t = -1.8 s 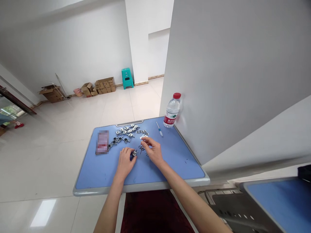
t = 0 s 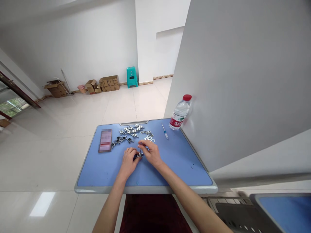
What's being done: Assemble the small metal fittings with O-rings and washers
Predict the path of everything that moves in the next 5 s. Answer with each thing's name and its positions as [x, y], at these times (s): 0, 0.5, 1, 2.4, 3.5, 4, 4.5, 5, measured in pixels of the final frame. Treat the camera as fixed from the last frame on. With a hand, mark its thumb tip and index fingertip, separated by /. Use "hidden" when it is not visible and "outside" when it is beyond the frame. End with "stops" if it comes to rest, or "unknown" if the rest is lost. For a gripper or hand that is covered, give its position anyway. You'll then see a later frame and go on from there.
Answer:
metal fitting with black cap: [138, 155] [138, 155] [138, 156] [137, 155] [135, 130] [135, 130] hidden hidden
metal fitting with black cap: hidden hidden hidden hidden hidden hidden [123, 139] [132, 151]
thin small screwdriver: [141, 150] [141, 151] hidden hidden [157, 139] stops
left hand: [140, 156]/[140, 156] [139, 156]/[140, 154] [139, 156]/[140, 154] [138, 156]/[140, 154] [140, 134]/[141, 132] [138, 134]/[142, 131] [125, 137]/[128, 133] [131, 154]/[135, 149]
right hand: [140, 145]/[137, 144] [140, 147]/[138, 147] [139, 149]/[136, 150] [139, 148]/[138, 148] [161, 133]/[160, 134] stops

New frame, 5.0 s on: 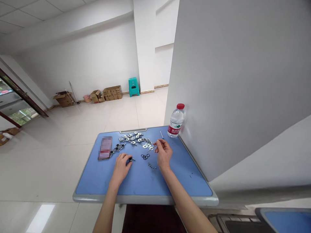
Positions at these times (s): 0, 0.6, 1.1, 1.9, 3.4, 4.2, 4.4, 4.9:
metal fitting with black cap: [131, 159] [141, 170] stops
thin small screwdriver: [154, 147] [153, 152] [150, 176] stops
flat silver washer plate: hidden hidden hidden [144, 142] [142, 168] [141, 168] hidden hidden
left hand: [130, 161]/[133, 157] [139, 173]/[143, 165] [139, 173]/[142, 166] [140, 174]/[142, 167] [140, 173]/[141, 169] [140, 173]/[141, 169] [140, 173]/[141, 168] [139, 172]/[140, 167]

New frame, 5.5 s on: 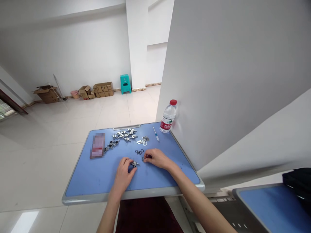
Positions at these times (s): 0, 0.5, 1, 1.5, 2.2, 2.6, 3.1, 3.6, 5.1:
small metal screw: [143, 159] [143, 150] [144, 148] [145, 147] [134, 159] [135, 159] [135, 159] hidden hidden
right hand: [145, 160]/[145, 161] [145, 151]/[141, 150] [147, 152]/[146, 156] [147, 149]/[143, 150] [137, 157]/[133, 159] [140, 158]/[134, 160] [139, 158]/[135, 160] [138, 163]/[135, 164] [147, 145]/[144, 143]

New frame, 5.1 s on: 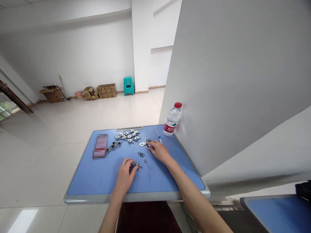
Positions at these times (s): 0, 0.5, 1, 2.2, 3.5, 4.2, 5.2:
flat silver washer plate: [148, 145] [150, 147] [150, 147] [135, 158] [137, 164] hidden hidden
left hand: [135, 166]/[136, 163] [131, 162]/[131, 161] [131, 162]/[132, 161] [134, 154]/[133, 164] [136, 167]/[137, 163] [137, 165]/[138, 164] [138, 164]/[138, 164]
right hand: [150, 147]/[146, 145] [151, 149]/[150, 146] [151, 148]/[151, 147] [141, 158]/[134, 155] [142, 162]/[138, 165] [144, 158]/[141, 160] [146, 165]/[146, 169]

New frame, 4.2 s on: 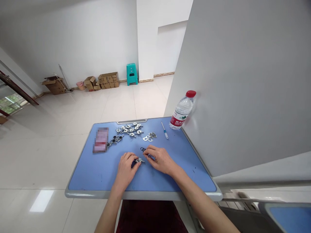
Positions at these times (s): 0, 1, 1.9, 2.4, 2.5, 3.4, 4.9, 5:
small metal screw: hidden hidden hidden hidden hidden [153, 159] [141, 160] [141, 160]
right hand: [146, 155]/[143, 157] [149, 161]/[149, 166] [149, 161]/[149, 167] [151, 162]/[150, 167] [151, 162]/[150, 167] [156, 157]/[155, 160] [146, 159]/[141, 162] [146, 158]/[141, 162]

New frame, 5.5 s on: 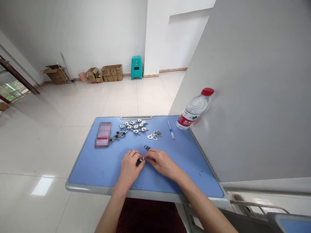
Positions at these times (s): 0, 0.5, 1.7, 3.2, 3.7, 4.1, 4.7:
right hand: [151, 158]/[145, 161] [151, 158]/[145, 160] [151, 158]/[146, 162] [154, 150]/[149, 154] [152, 151]/[150, 155] [150, 152]/[147, 155] [151, 154]/[142, 146]

